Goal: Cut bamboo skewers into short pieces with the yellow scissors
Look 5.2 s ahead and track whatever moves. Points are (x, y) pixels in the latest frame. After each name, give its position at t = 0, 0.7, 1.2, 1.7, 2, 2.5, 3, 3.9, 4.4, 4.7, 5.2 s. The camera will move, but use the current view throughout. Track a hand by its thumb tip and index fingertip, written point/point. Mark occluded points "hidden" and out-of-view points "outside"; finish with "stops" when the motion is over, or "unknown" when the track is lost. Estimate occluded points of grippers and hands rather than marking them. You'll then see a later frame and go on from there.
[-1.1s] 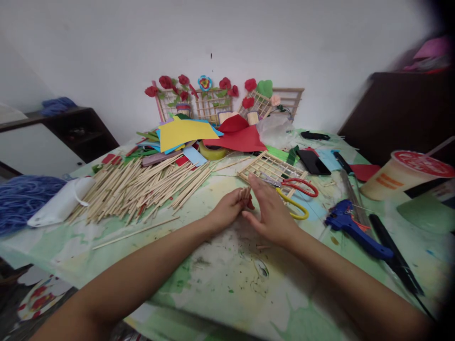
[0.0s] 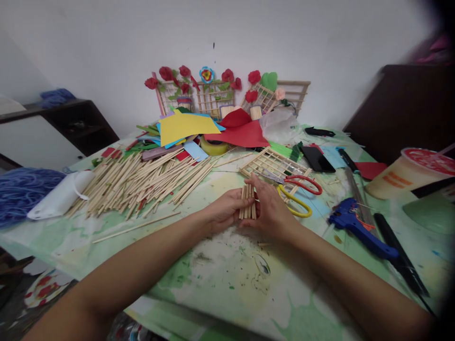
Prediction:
bundle of short bamboo pieces: (247, 203) (248, 204) (247, 206) (250, 202) (247, 199) (240, 196) (234, 193) stops
left hand: (256, 198)/(263, 195) (259, 196)/(263, 194) (258, 195)/(262, 193) (255, 189)/(261, 195) (253, 187)/(255, 200) (241, 200)/(241, 196) (223, 201)/(225, 189) (218, 187)/(223, 182) (198, 176)/(198, 180) (194, 177)/(192, 180) (196, 172)/(198, 175)
right hand: (241, 222)/(250, 173) (238, 223)/(250, 176) (240, 220)/(246, 178) (238, 220)/(256, 173) (238, 221)/(253, 176) (247, 208)/(250, 184) (249, 207)/(246, 193) (251, 205)/(247, 196) (250, 206)/(245, 202) stops

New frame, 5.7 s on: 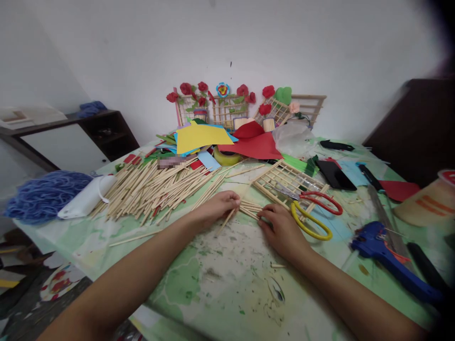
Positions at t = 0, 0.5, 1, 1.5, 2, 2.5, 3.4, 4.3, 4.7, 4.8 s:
long bamboo skewer: (229, 217) (211, 171) (230, 205) (234, 199) (248, 218) (247, 223) (238, 235) (237, 234) (247, 219) (252, 224)
short bamboo piece: hidden hidden hidden hidden (266, 207) (264, 211) (258, 222) (255, 213) (249, 209) (250, 208)
left hand: (243, 200)/(239, 204) (212, 178)/(211, 181) (235, 194)/(234, 192) (240, 199)/(239, 197) (253, 219)/(250, 226) (255, 224)/(251, 232) (258, 221)/(261, 232) (258, 218)/(257, 226) (253, 200)/(253, 202) (257, 203)/(257, 206)
right hand: (261, 221)/(256, 220) (261, 221)/(256, 220) (260, 218)/(256, 219) (267, 213)/(264, 215) (277, 204)/(274, 205) (277, 204)/(277, 196) (269, 209)/(265, 205) (268, 213)/(262, 199) (258, 217)/(254, 223) (256, 218)/(255, 231)

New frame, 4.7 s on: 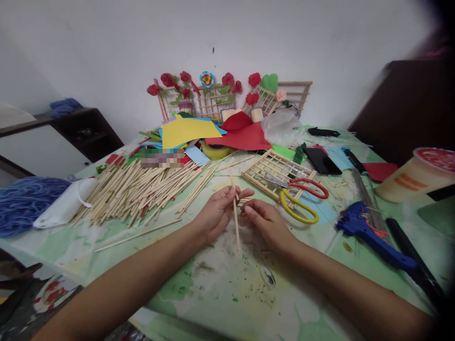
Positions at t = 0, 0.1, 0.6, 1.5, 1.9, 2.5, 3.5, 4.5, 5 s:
long bamboo skewer: (235, 210) (241, 215) (244, 220) (251, 227) (264, 241) (230, 192) (247, 203) (246, 199) (249, 190)
short bamboo piece: (237, 200) (237, 199) (241, 197) (246, 194) (243, 201) (239, 210) (248, 233) (245, 226) (243, 213)
left hand: (240, 191)/(240, 193) (244, 194)/(245, 197) (251, 200)/(257, 203) (247, 199)/(253, 203) (244, 210)/(256, 201) (238, 197)/(240, 199) (256, 220)/(254, 228) (253, 215)/(253, 222) (249, 213)/(254, 216)
right hand: (246, 207)/(243, 214) (244, 208)/(244, 222) (244, 210)/(249, 227) (245, 208)/(243, 225) (246, 208)/(244, 224) (241, 224)/(247, 224) (248, 209)/(246, 210) (254, 205)/(251, 202) (286, 196)/(289, 192)

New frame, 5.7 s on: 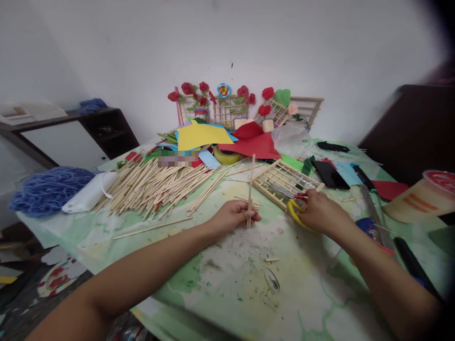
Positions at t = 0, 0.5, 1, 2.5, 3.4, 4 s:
long bamboo skewer: (251, 189) (241, 183) (251, 187) (258, 186) (258, 189) (253, 190)
short bamboo piece: (250, 215) (244, 207) (248, 215) stops
scissors with yellow and red handles: (299, 203) (306, 199) (286, 218) (286, 220) (287, 220) (283, 220)
left hand: (257, 213)/(256, 215) (251, 202)/(250, 194) (258, 212)/(257, 203) (256, 215)/(255, 219) (258, 217)/(256, 218) (257, 214)/(254, 215)
right hand: (294, 207)/(303, 199) (297, 201)/(300, 186) (278, 226)/(272, 199) (275, 229)/(270, 203) (275, 229)/(271, 200) (273, 226)/(270, 208)

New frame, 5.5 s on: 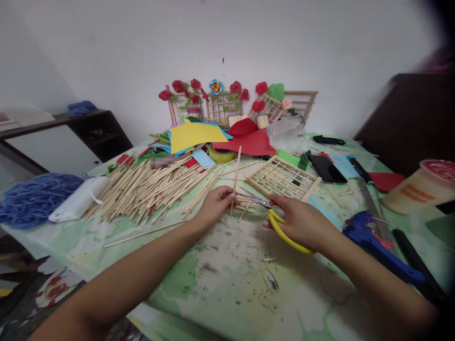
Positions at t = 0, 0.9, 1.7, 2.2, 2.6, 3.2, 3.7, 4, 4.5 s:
long bamboo skewer: (236, 180) (250, 188) stops
scissors with yellow and red handles: (277, 215) (274, 217) (272, 219) (272, 218) (272, 219) (270, 219) stops
left hand: (239, 195)/(238, 197) (245, 199)/(244, 197) (243, 198)/(242, 199) (243, 196)/(244, 201) stops
right hand: (264, 223)/(268, 201) (263, 223)/(264, 196) (262, 222)/(262, 202) (260, 223)/(260, 197) (263, 223)/(262, 202) (259, 224)/(260, 197) (260, 224)/(260, 201) (258, 225)/(261, 198) (259, 224)/(259, 203)

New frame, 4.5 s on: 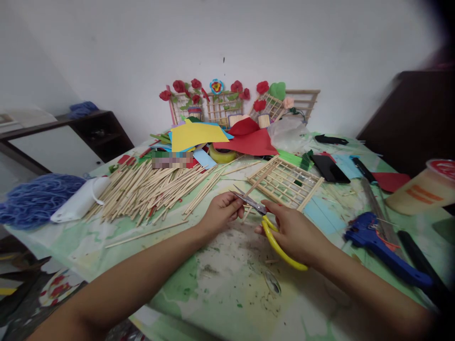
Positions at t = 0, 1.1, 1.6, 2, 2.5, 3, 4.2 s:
long bamboo skewer: (252, 189) (252, 190) (257, 191) (260, 190) (249, 206) (245, 207) (239, 200)
scissors with yellow and red handles: (271, 223) (270, 223) (270, 225) (270, 224) (273, 221) (298, 201) (277, 219)
left hand: (246, 198)/(246, 205) (246, 201)/(247, 210) (247, 203)/(243, 218) (248, 203)/(246, 215) (255, 199)/(249, 214) (250, 198)/(253, 194) (245, 197)/(245, 200)
right hand: (260, 225)/(260, 203) (261, 226)/(261, 204) (258, 226)/(263, 201) (257, 225)/(262, 200) (264, 222)/(264, 216) (290, 203)/(298, 183) (265, 224)/(267, 201)

